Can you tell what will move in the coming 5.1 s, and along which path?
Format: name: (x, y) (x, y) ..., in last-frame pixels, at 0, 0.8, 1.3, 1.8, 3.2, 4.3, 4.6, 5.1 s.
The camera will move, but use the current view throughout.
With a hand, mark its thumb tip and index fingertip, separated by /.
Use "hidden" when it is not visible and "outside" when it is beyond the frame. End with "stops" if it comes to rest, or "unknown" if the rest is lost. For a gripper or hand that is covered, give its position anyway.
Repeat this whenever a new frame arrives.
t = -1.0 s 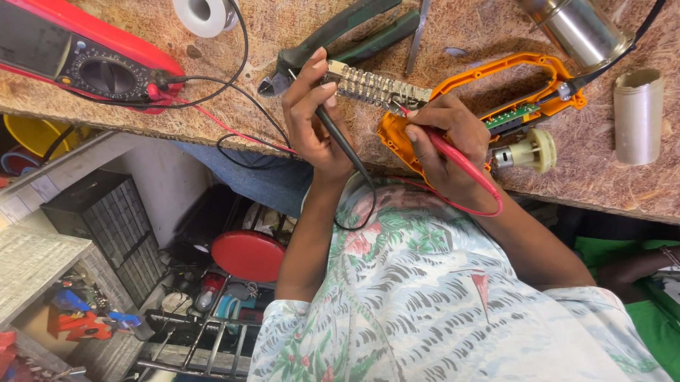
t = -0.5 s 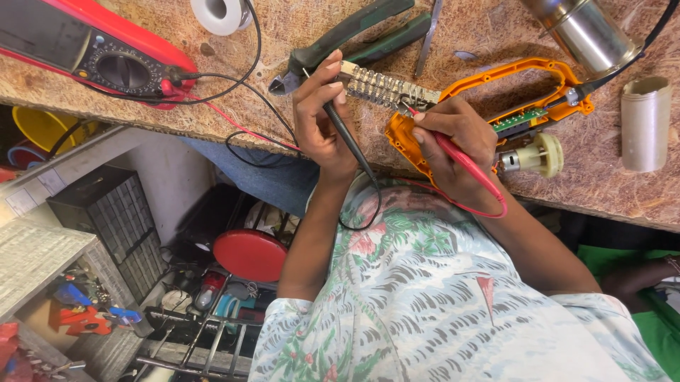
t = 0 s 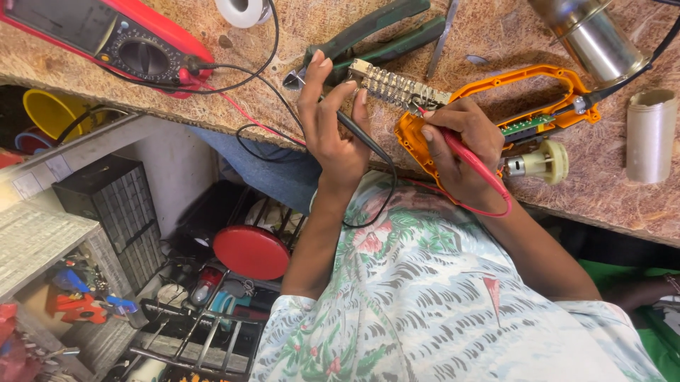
black multimeter probe: (348, 124) (354, 122) (349, 138) (342, 140) (335, 143) (342, 146) (345, 140) (348, 138)
red multimeter probe: (464, 153) (461, 152) (459, 152) (455, 153) (452, 163) (447, 162) (442, 166) (442, 170)
coiled heating element: (396, 88) (395, 87) (392, 93) (389, 96) stops
green-handled cutting pliers: (361, 45) (361, 45) (361, 45) (361, 45) (361, 45) (367, 40) (370, 39) (375, 39)
left hand: (358, 92)/(356, 82) (360, 90)/(359, 84) (355, 101)/(358, 95) (351, 101)/(356, 99) (349, 105)/(353, 102) (358, 112)/(352, 105) (379, 114)/(346, 96) (391, 116)/(347, 99)
right hand: (428, 125)/(431, 121) (424, 126)/(427, 120) (422, 127)/(425, 122) (418, 131)/(421, 126) (415, 140)/(406, 132) (410, 140)/(400, 129) (406, 141)/(396, 133) (411, 142)/(393, 137)

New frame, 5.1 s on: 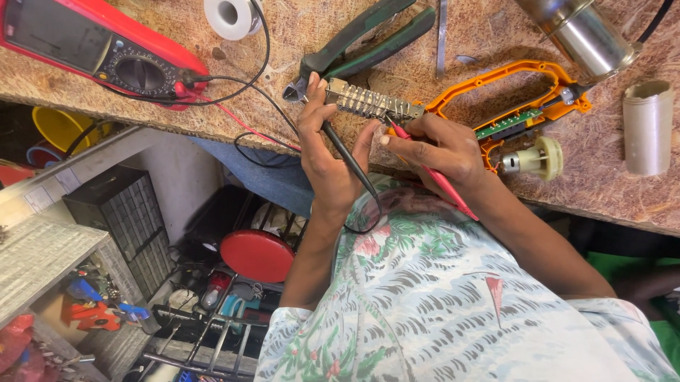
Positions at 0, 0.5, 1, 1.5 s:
black multimeter probe: (339, 144) (349, 144) (356, 146) (358, 150)
left hand: (380, 121)/(335, 107) (386, 118)/(346, 107) (385, 121)/(351, 124) (382, 124)/(353, 130)
right hand: (401, 146)/(383, 142) (401, 146)/(384, 139) (398, 145)/(399, 139) (395, 147)/(397, 141)

